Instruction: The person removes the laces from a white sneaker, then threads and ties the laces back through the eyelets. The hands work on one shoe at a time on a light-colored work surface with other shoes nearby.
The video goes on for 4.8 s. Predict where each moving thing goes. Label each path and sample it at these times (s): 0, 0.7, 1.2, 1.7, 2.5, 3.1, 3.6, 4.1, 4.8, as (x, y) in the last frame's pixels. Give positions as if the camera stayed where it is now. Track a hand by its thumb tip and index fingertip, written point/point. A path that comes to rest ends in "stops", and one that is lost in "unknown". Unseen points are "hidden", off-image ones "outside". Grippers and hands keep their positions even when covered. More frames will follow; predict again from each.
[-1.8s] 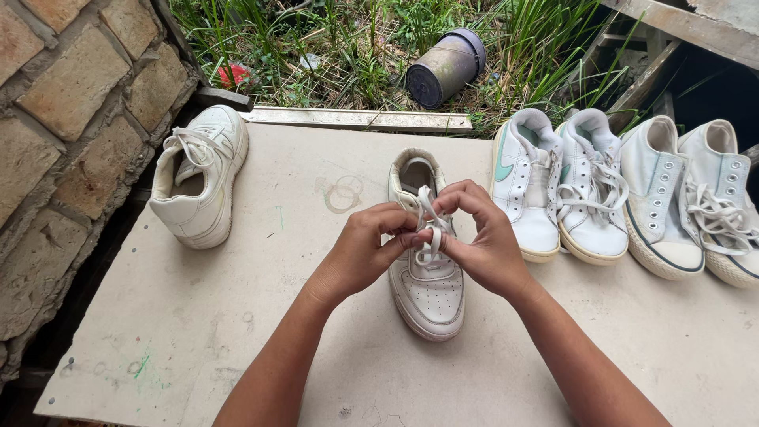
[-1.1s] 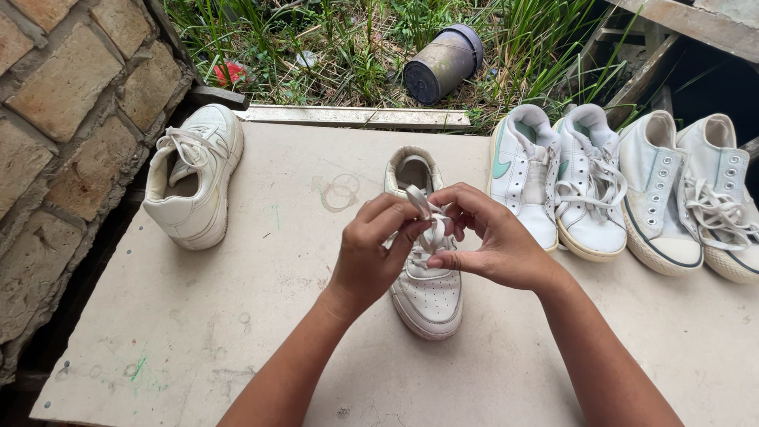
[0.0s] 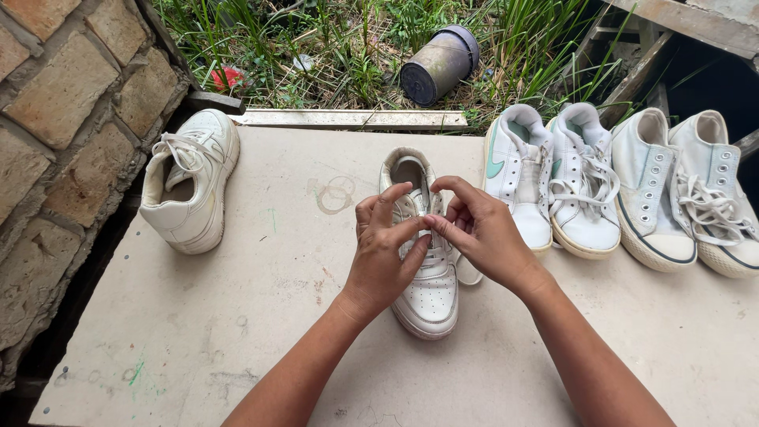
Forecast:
left hand: (430, 241)/(431, 228) (429, 248)/(424, 251) (428, 245)/(426, 244) (442, 242)/(437, 239) (436, 246)/(428, 246) (436, 241)/(430, 242) (439, 236)/(431, 227) (428, 225)/(418, 218) (430, 234)/(425, 225)
right hand: (429, 223)/(433, 195) (445, 219)/(446, 214) (444, 221)/(445, 217) (452, 216)/(451, 213) (442, 222)/(444, 220) (443, 223)/(438, 223) stops

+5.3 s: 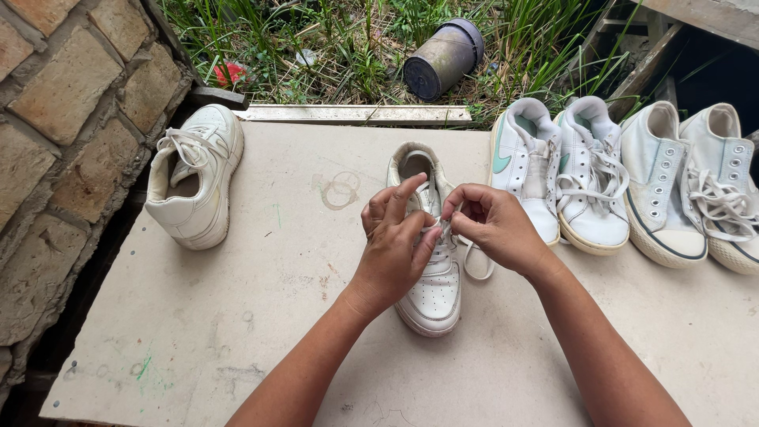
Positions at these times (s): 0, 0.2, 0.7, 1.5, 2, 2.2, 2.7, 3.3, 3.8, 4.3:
white flat shoelace: (440, 234) (433, 229) (437, 232) (435, 223) (418, 217) (423, 214) (428, 215) (404, 222) (398, 233) (424, 247)
left hand: (441, 235)/(430, 236) (406, 200)/(399, 205) (442, 239)/(435, 230) (437, 236)/(432, 222) (397, 194)/(390, 198) (418, 209)/(409, 204) (430, 227)/(428, 223) (381, 189)/(371, 201) (380, 195)/(372, 197) (432, 264)/(440, 228)
right hand: (450, 218)/(446, 220) (453, 219)/(447, 220) (452, 217)/(447, 219) (452, 217)/(448, 220) (455, 217)/(449, 220) (451, 217)/(447, 219) (450, 217)/(446, 219) (444, 216)/(442, 201) (444, 250)/(446, 241) (450, 250)/(443, 238)

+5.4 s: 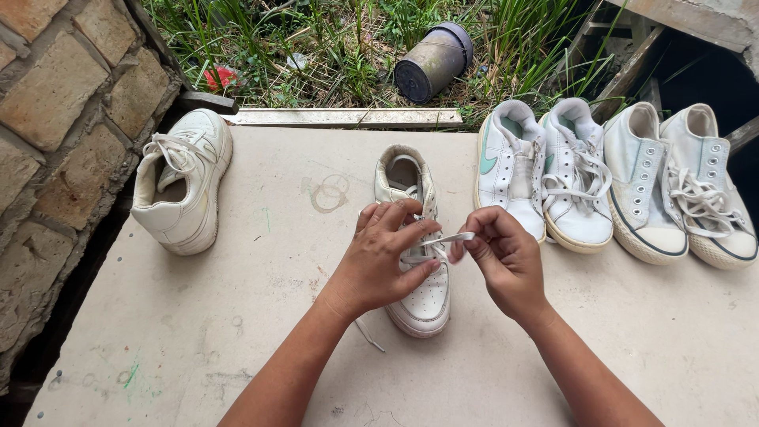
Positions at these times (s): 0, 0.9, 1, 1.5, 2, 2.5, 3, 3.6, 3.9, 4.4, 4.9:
white flat shoelace: (434, 243) (465, 229) (459, 245) (454, 261) (454, 252) (456, 258) (452, 258) (460, 262) (467, 256) (444, 257) (372, 222)
left hand: (436, 269)/(436, 231) (435, 272)/(435, 235) (435, 272)/(435, 235) (438, 274)/(436, 235) (438, 275)/(439, 233) (438, 274)/(437, 233) (438, 275)/(438, 232) (437, 274)/(438, 232) (438, 269)/(439, 227) (434, 250)/(430, 247) (283, 165)/(277, 171)
right hand: (464, 237)/(465, 234) (526, 201)/(530, 204) (483, 210)/(492, 216) (460, 232)/(465, 237) (454, 241)/(453, 232) (463, 238)/(469, 235) (446, 249)/(446, 239) (486, 225)/(473, 229) (494, 213)/(493, 218) (428, 259)/(414, 242) (428, 253)/(424, 240)

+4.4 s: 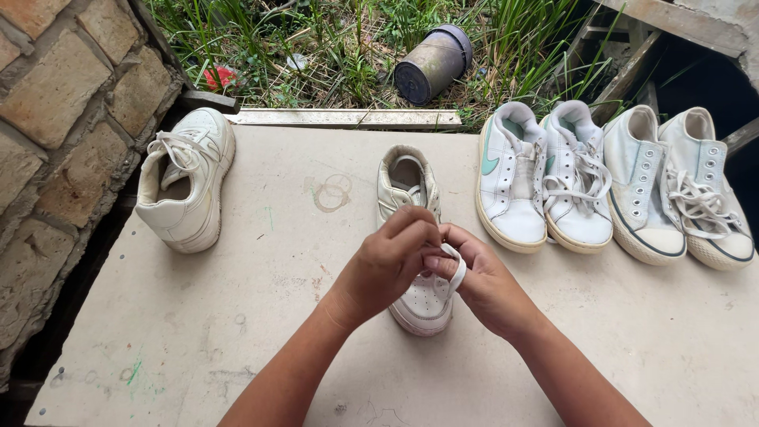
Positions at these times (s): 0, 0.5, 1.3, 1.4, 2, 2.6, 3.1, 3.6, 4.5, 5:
white flat shoelace: (445, 255) (373, 220) (389, 238) (395, 237) (397, 242) (397, 243) (401, 243) (402, 247) (425, 237) (401, 236)
left hand: (435, 248)/(431, 245) (284, 163)/(278, 169) (401, 209)/(387, 234) (390, 212)/(385, 235) (390, 213)/(387, 234) (392, 215)/(386, 235) (394, 216)/(388, 235) (397, 221)/(384, 235) (393, 212)/(378, 234) (394, 207)/(380, 226)
right hand: (429, 257)/(415, 241) (429, 251)/(425, 239) (411, 261)/(401, 239) (409, 254)/(402, 240) (404, 258)/(407, 253) (402, 260)/(404, 252) (423, 244)/(414, 252) (413, 266)/(410, 256) (456, 216)/(453, 222) (406, 252)/(407, 247)

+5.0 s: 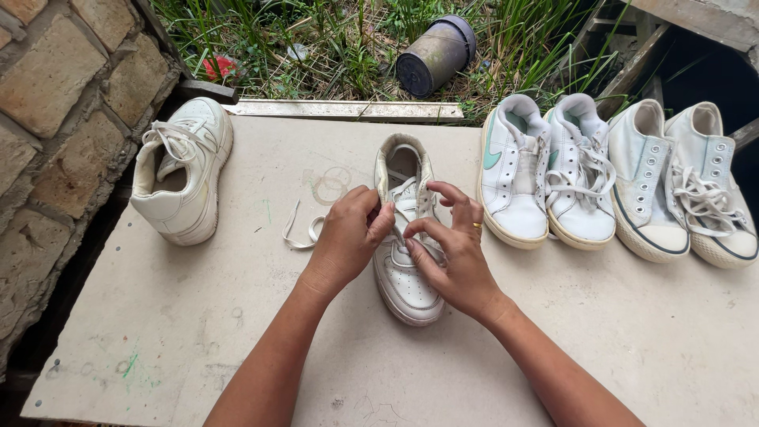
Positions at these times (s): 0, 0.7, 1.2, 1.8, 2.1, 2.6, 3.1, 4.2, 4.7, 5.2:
white flat shoelace: (402, 231) (409, 238) (423, 232) (406, 233) (409, 233) (449, 219) (405, 239) (457, 229) (451, 231) (438, 233)
left hand: (395, 202)/(381, 222) (396, 203)/(382, 225) (397, 205)/(382, 226) (396, 206)/(381, 225) (397, 206)/(383, 226) (398, 206)/(385, 226) (396, 206)/(382, 224) (413, 217)/(384, 240) (405, 217)/(399, 218) (396, 230)/(402, 222)
right hand: (406, 248)/(408, 242) (411, 235)/(411, 224) (441, 222)/(445, 220) (414, 236)/(413, 227) (410, 247)/(410, 240) (501, 188)/(501, 187) (404, 247)/(405, 239) (497, 196)/(497, 198) (483, 223)/(484, 201) (441, 239)/(442, 228)

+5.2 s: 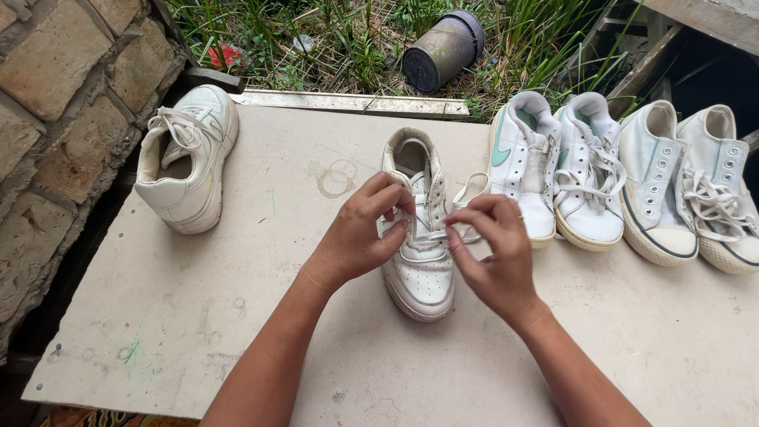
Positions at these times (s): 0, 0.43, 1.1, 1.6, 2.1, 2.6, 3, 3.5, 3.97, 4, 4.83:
white flat shoelace: (445, 228) (430, 228) (434, 240) (422, 230) (428, 250) (379, 208) (426, 247) (414, 241) (416, 246) (416, 247) (419, 233)
left hand: (402, 223)/(408, 215) (415, 231)/(422, 191) (424, 257)/(420, 236) (400, 203)/(396, 206) (414, 256)/(418, 233) (333, 162)/(336, 168) (426, 250)/(416, 231) (397, 210)/(401, 210) (398, 239)/(399, 216) (395, 239)/(399, 217) (419, 238)/(405, 220)
right hand: (447, 233)/(449, 222) (415, 252)/(418, 243) (447, 231)/(449, 236) (413, 266)/(427, 215) (415, 263)/(428, 216) (411, 260)/(425, 217) (422, 257)/(427, 216) (423, 250)/(433, 204) (420, 249)/(457, 186) stops

